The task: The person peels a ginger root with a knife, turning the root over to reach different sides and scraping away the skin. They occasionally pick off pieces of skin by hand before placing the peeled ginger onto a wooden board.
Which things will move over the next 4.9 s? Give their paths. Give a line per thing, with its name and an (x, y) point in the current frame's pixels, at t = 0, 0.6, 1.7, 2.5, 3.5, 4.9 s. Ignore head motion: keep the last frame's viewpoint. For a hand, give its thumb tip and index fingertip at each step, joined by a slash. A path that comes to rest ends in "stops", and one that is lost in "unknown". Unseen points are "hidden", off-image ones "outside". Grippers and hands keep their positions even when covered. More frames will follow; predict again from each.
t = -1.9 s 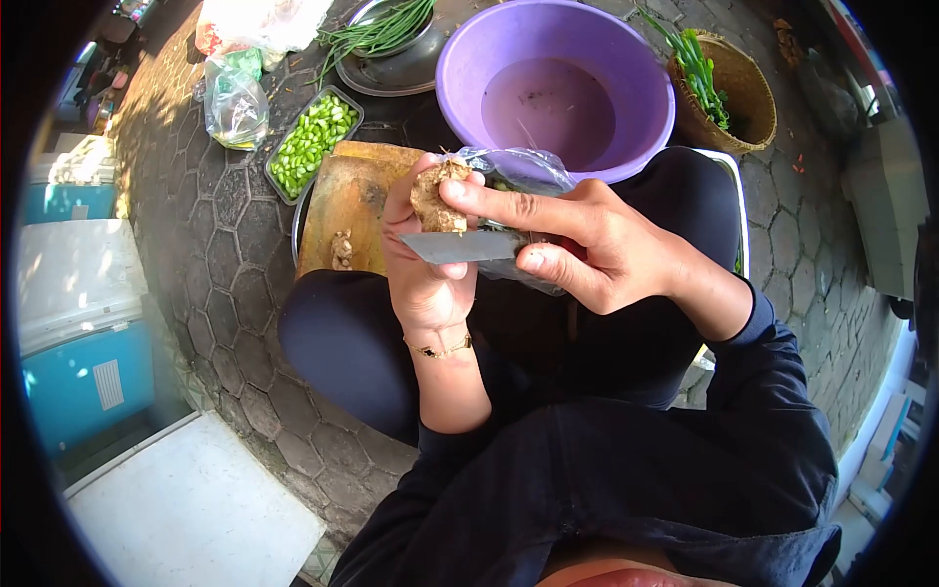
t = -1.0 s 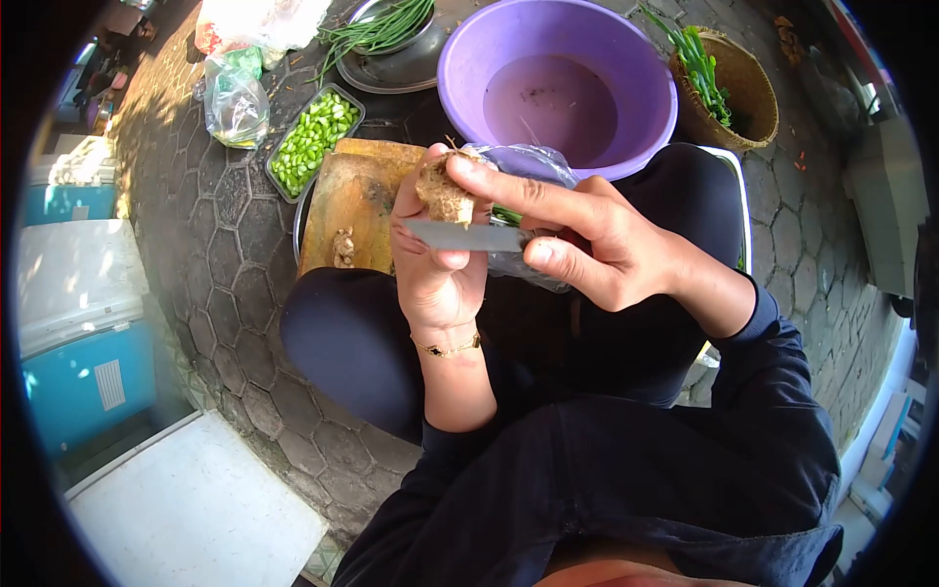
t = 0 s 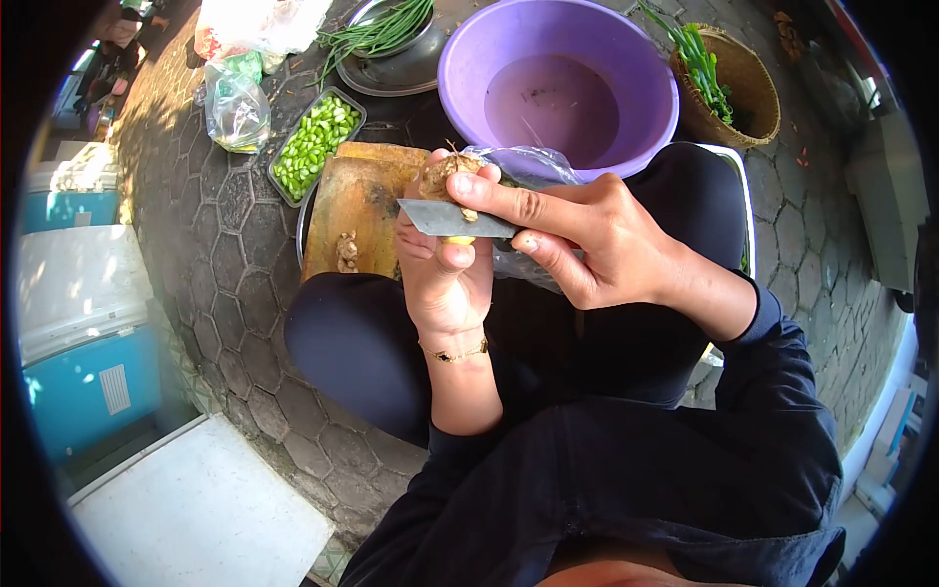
ginger root: (443, 186) (453, 188) (466, 214) (426, 182) (461, 190) (430, 196)
knife with red handle: (491, 225) (493, 215) (495, 200) (519, 182) (508, 206) (515, 183)
left hand: (461, 249)/(434, 149) (478, 248)/(431, 146) (513, 243)/(436, 152) (368, 226)/(396, 136) (425, 244)/(437, 146) (344, 220)/(417, 151)
right hand: (525, 234)/(467, 177) (527, 218)/(471, 162) (520, 209)/(476, 142) (551, 201)/(489, 143) (539, 219)/(494, 146) (548, 199)/(490, 123)

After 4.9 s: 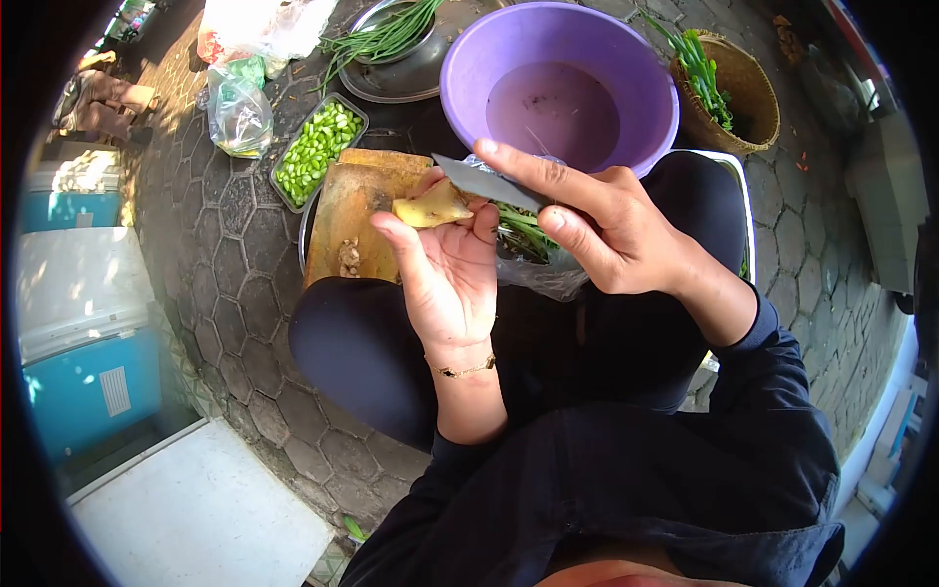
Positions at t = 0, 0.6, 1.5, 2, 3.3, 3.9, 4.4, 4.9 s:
ginger root: (434, 205) (433, 203) (443, 223) hidden (439, 193) (449, 193) (442, 204) (439, 196)
knife with red handle: (518, 194) (507, 225) (506, 220) (503, 220) (504, 230) (512, 229) (504, 245) (506, 234)
left hand: (349, 228)/(422, 160) (358, 214)/(438, 171) (378, 243)/(411, 174) unknown
right hand: (550, 209)/(494, 134) (543, 232)/(485, 182) (534, 226)/(485, 174) (533, 233)/(488, 186) (530, 238)/(481, 193) (538, 241)/(490, 169) (535, 254)/(481, 191) (536, 245)/(483, 190)

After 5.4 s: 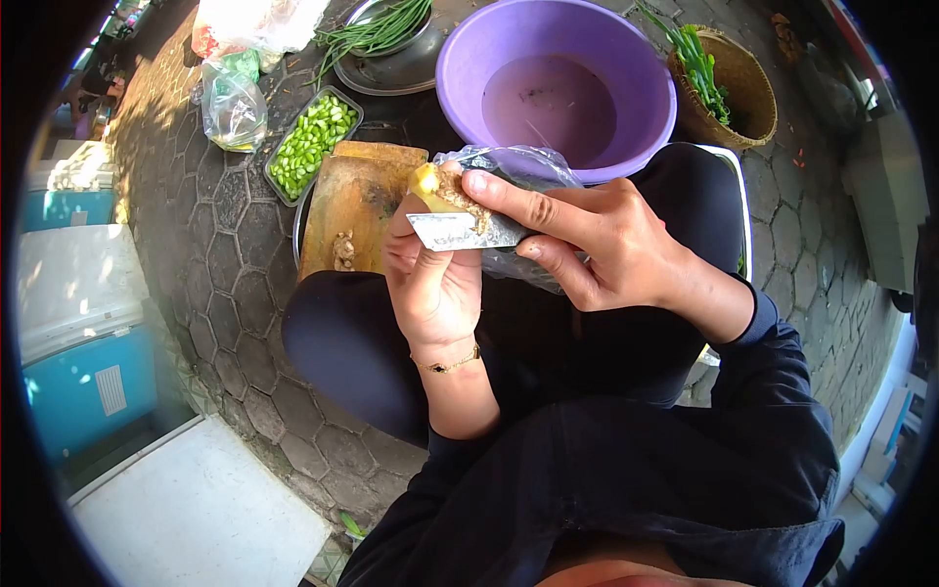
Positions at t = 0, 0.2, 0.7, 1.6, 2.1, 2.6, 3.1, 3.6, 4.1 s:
ginger root: (445, 189) (444, 184) (446, 189) (443, 176) (442, 179) (437, 179) (444, 188) (450, 184) (469, 184)
knife with red handle: (496, 230) (496, 225) (499, 223) (509, 174) (497, 219) (492, 223) (494, 184) (514, 199) (512, 224)
left hand: (427, 255)/(426, 163) (430, 249)/(426, 160) (434, 239)/(433, 168) (416, 186)/(427, 146) (410, 202)/(424, 154) (412, 208)/(421, 164) (405, 191)/(410, 136) (419, 193)/(418, 139) (440, 208)/(438, 149)
right hand: (541, 243)/(484, 181) (543, 237)/(482, 178) (526, 234)/(482, 167) (551, 193)/(490, 136) (528, 229)/(478, 168) (527, 234)/(471, 177) (544, 215)/(482, 163) (552, 214)/(498, 139) (537, 234)/(488, 160)

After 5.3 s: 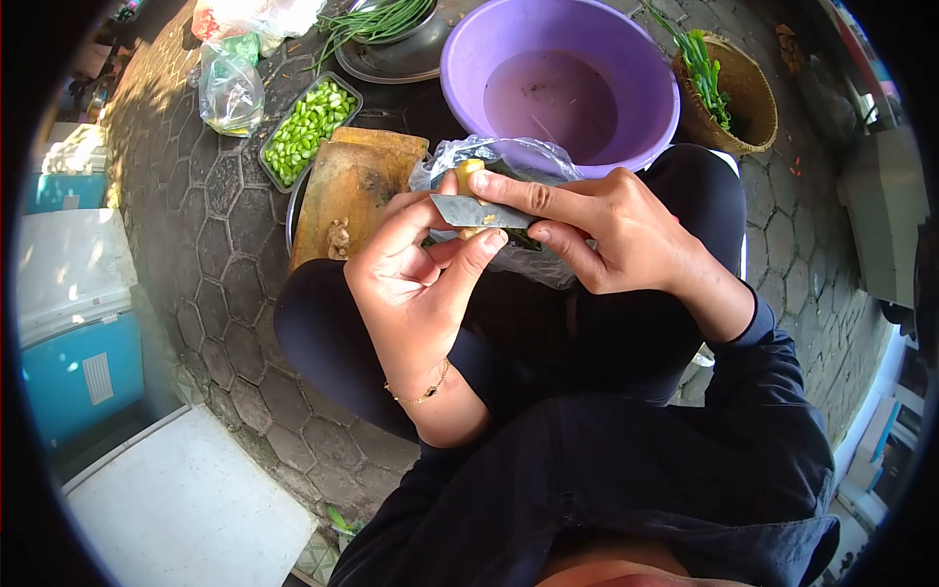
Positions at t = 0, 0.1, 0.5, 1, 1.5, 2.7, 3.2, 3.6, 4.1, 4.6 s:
ginger root: (472, 194) (477, 198) (472, 207) (478, 205) (466, 184) (478, 203) (478, 197) (479, 208) (491, 204) (480, 188)
knife with red handle: (511, 217) (509, 211) (507, 203) (506, 188) (510, 191) (519, 224) (527, 219) (519, 213) (543, 160) (531, 227)
left hand: (494, 228)/(464, 178) (499, 231)/(473, 185) (496, 222)/(470, 186) (495, 217)/(472, 180) (456, 208)/(441, 150) (478, 233)/(467, 181) (478, 230)/(462, 180) (484, 232)/(472, 184) (479, 230)/(473, 163) (450, 216)/(451, 152)
right hand: (540, 223)/(484, 174) (541, 220)/(484, 174) (537, 217)/(484, 154) (552, 201)/(493, 144) (564, 206)/(497, 156) (545, 229)/(486, 177) (557, 231)/(503, 155) (547, 220)/(491, 156) (565, 188)/(532, 102) (557, 242)/(504, 162)

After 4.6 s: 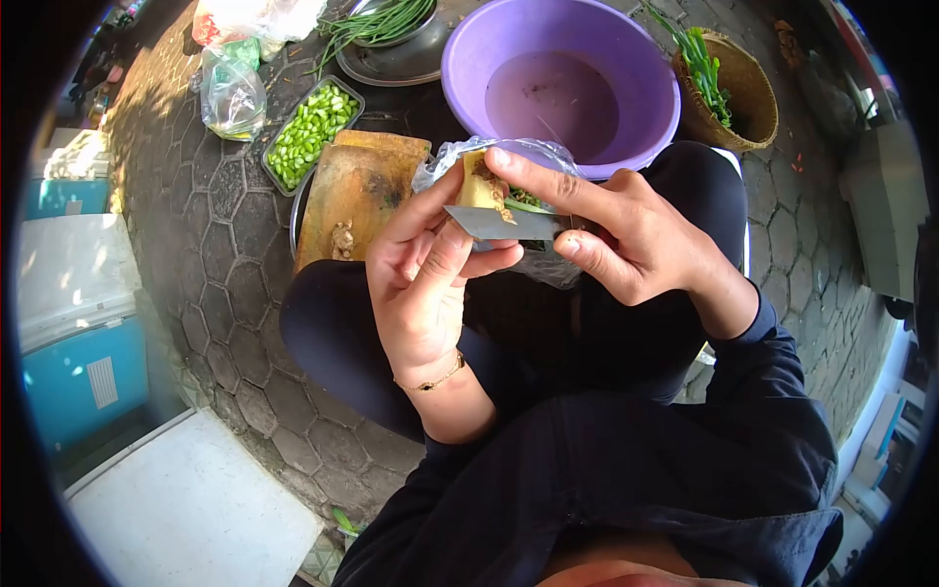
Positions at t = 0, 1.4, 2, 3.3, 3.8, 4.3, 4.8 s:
ginger root: (481, 188) (480, 192) (481, 213) (476, 211) (497, 191) (472, 179) (470, 189)
knife with red handle: (533, 226) (535, 223) (532, 213) (571, 146) (579, 158) (523, 228) (512, 244)
left hand: (452, 216)/(452, 153) (450, 220)/(450, 164) (462, 223)/(465, 174) (394, 195)/(476, 177) (460, 175)/(487, 141) (418, 167)/(454, 134) (416, 176)/(456, 142)
right hand: (559, 240)/(506, 161) (560, 235)/(500, 153) (555, 222)/(501, 144) (544, 216)/(521, 152) (529, 220)/(527, 187) (545, 242)/(499, 172) (537, 257)/(489, 206)

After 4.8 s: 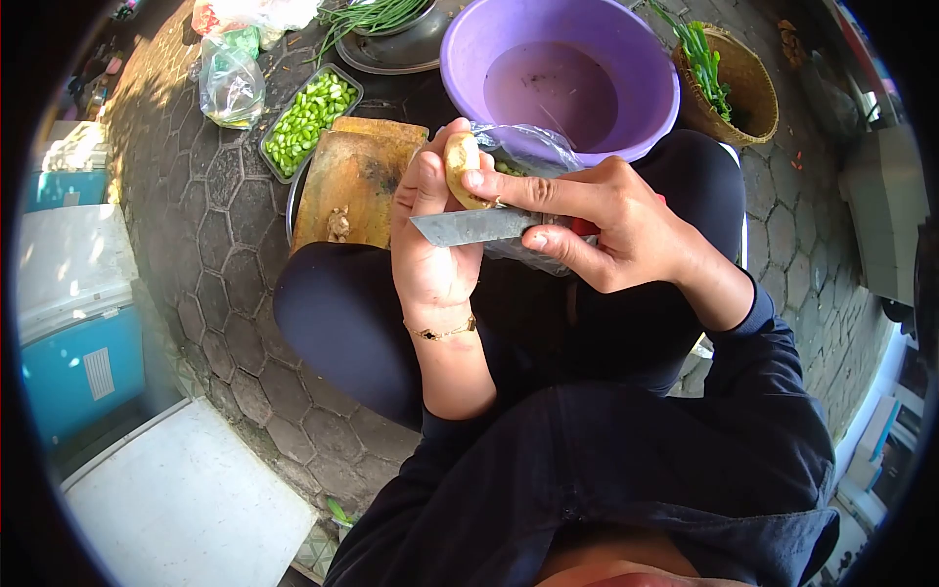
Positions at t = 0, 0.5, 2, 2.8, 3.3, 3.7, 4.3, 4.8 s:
ginger root: (465, 169) (467, 172) (462, 166) (477, 173) (485, 183) (490, 181) (472, 162) (452, 165)
knife with red handle: (506, 223) (509, 224) (529, 213) (519, 226) (515, 230) (510, 223) (490, 218) (520, 213)
left hand: (411, 155)/(452, 122) (415, 161)/(459, 127) (420, 170)/(455, 114) (436, 180)/(465, 124) (447, 192)/(479, 133) (449, 183)/(486, 133) (425, 187)/(445, 125) (417, 185)/(436, 120)
right hand: (532, 236)/(484, 184) (537, 236)/(482, 179) (553, 230)/(502, 117) (543, 244)/(503, 129) (544, 244)/(504, 131) (540, 239)/(492, 138) (540, 218)/(482, 192) (549, 225)/(498, 123)

